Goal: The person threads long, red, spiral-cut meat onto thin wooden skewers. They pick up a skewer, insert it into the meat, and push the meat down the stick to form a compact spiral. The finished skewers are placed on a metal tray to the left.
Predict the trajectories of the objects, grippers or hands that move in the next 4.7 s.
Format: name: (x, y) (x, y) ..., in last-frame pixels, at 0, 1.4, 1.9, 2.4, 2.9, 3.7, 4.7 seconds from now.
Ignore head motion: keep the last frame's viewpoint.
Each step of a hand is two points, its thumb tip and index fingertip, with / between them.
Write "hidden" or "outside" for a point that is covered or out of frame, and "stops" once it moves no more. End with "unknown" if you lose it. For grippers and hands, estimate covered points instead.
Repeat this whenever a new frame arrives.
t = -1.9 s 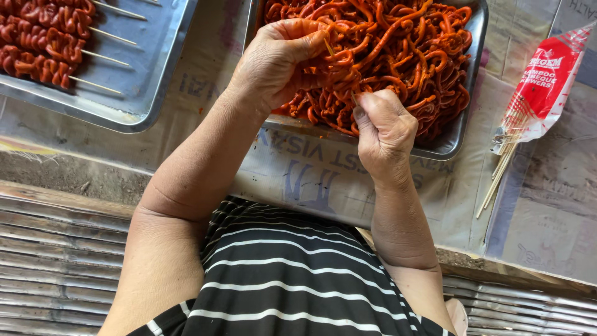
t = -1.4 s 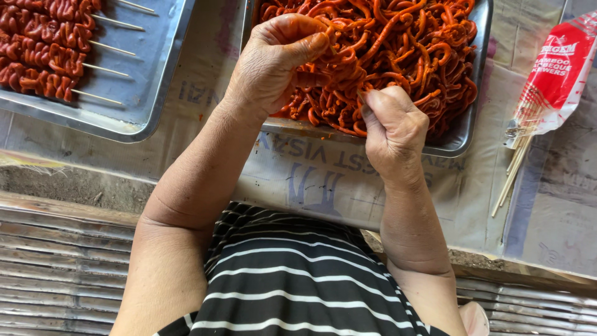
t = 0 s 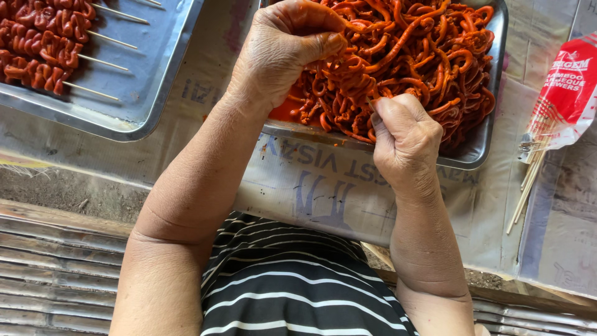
wooden skewer with red meat: (354, 77) (447, 23) (366, 62) (376, 71) (373, 76) (380, 62) (366, 76)
left hand: (341, 40)/(341, 21) outside (368, 44)/(373, 10) (360, 34)/(371, 19) (355, 24)/(357, 19) (359, 37)/(359, 56) (348, 19)/(349, 20)
right hand: (378, 111)/(374, 105) (447, 78)/(442, 81) (385, 103)/(383, 92) (386, 104)/(387, 97) (386, 107)/(387, 102) (391, 100)/(392, 95) (384, 110)/(383, 105)

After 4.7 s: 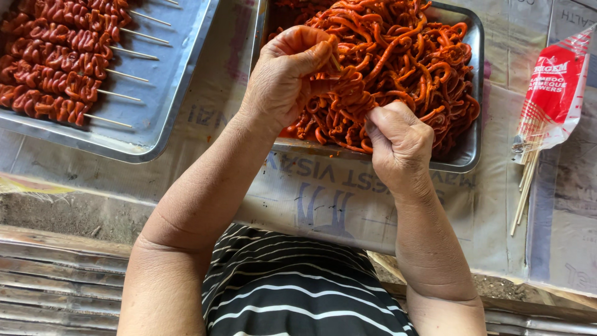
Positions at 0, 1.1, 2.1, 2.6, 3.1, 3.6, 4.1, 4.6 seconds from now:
wooden skewer with red meat: (349, 90) (343, 93) (344, 90) (346, 89) (344, 91) (340, 93) (340, 93) (350, 77)
left hand: (326, 41)/(329, 42) (318, 47)/(315, 35) (313, 37)/(320, 39) (317, 45)/(321, 40) (314, 42)/(323, 30) (314, 44)/(314, 36) (327, 58)/(323, 47) (320, 52)/(327, 61)

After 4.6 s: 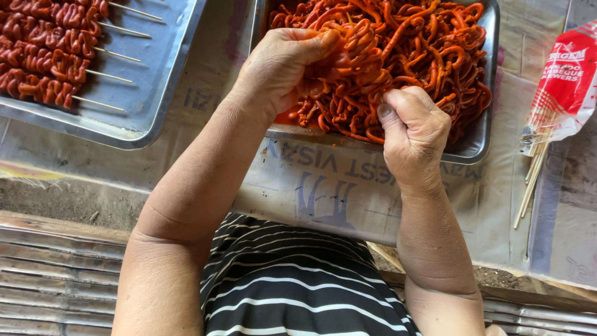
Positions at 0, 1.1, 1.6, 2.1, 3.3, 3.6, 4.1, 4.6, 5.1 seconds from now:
wooden skewer with red meat: (361, 61) (353, 68) (353, 68) (353, 67) (350, 72) (350, 72) (357, 68) (360, 58) (360, 58)
left hand: (330, 33)/(337, 44) (333, 24)/(335, 23) (324, 18)/(332, 20) (330, 25)/(336, 26) (328, 31)/(327, 28) (329, 31)/(330, 29) (338, 34)/(344, 28) (355, 39)/(352, 19) (374, 72)/(369, 56)

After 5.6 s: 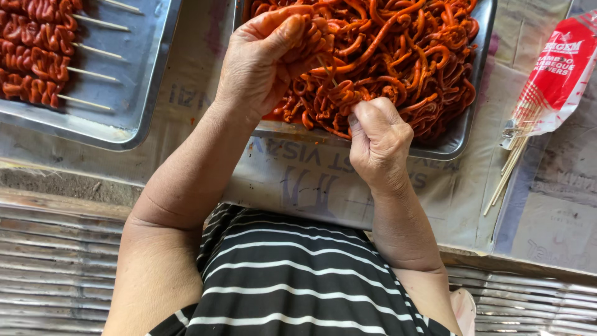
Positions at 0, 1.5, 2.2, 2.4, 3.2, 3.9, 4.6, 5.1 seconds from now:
wooden skewer with red meat: (326, 71) (337, 75) (402, 57) (411, 58) (451, 63) (356, 76) stops
red meat strand: hidden hidden hidden hidden hidden (297, 30) (318, 26) (304, 8)
left hand: (291, 18)/(307, 8) (329, 67)/(332, 50) (271, 34)/(262, 30) unknown
right hand: (352, 112)/(352, 110) (351, 113)/(351, 110) (404, 93)/(400, 96) (411, 91)/(411, 96) (449, 99)/(449, 107) (379, 108)/(383, 106) (378, 109)/(382, 107) (377, 112)/(379, 111)

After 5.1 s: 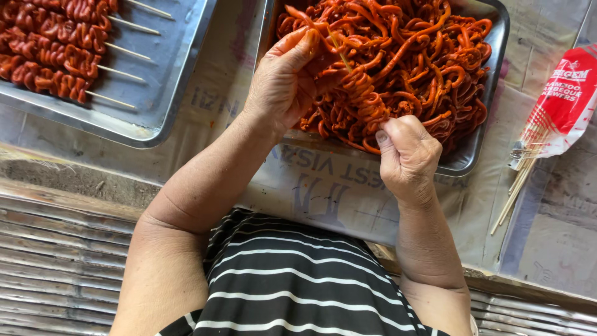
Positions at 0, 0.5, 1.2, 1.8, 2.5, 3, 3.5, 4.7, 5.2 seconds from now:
wooden skewer with red meat: (362, 93) (363, 101) (362, 106) (366, 98) (360, 98) (395, 74) (415, 73) (443, 70) (460, 75)
red meat strand: (315, 33) (317, 35) (319, 55) (322, 49) (325, 54) hidden hidden hidden hidden
red meat strand: hidden hidden hidden hidden hidden hidden hidden (322, 18) (314, 33)
left hand: (307, 39)/(317, 32) (309, 40)/(319, 37) (324, 55)/(332, 38) (314, 34)/(317, 22) (318, 36)/(330, 32) (289, 11)/(288, 14) (275, 57)/(285, 54) outside (313, 18)/(312, 19)
right hand: (379, 128)/(380, 127) (382, 130)/(387, 128) (382, 136)/(386, 134) (386, 127)/(390, 125) (378, 134)/(381, 127) (407, 118)/(405, 121) (425, 115)/(427, 116) (446, 112)/(444, 116) (453, 115)/(450, 115)

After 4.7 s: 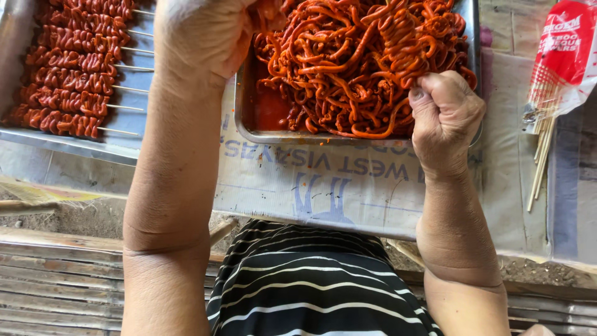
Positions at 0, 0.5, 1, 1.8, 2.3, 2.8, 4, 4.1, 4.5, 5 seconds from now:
wooden skewer with red meat: (401, 45) (417, 43) (333, 93) (332, 94) (327, 93) (331, 84) (329, 95) (326, 92) (331, 87) (327, 93)
red meat strand: (266, 19) (266, 36) (266, 50) (277, 59) (283, 62) (278, 52) (280, 57) (279, 53) (280, 52) (270, 55)
left hand: outside (263, 24)/(262, 24) (251, 28)/(254, 21) (264, 34)/(268, 33) (268, 35)/(271, 35) (267, 37)/(269, 37) (265, 41)/(262, 25) (273, 41)/(266, 20) (270, 49)/(273, 33) (264, 40)/(260, 23)
right hand: (417, 84)/(416, 88) (422, 84)/(419, 85) (362, 123)/(365, 121) (361, 122)/(364, 119) (351, 124)/(352, 122) (355, 121)/(356, 116) stops

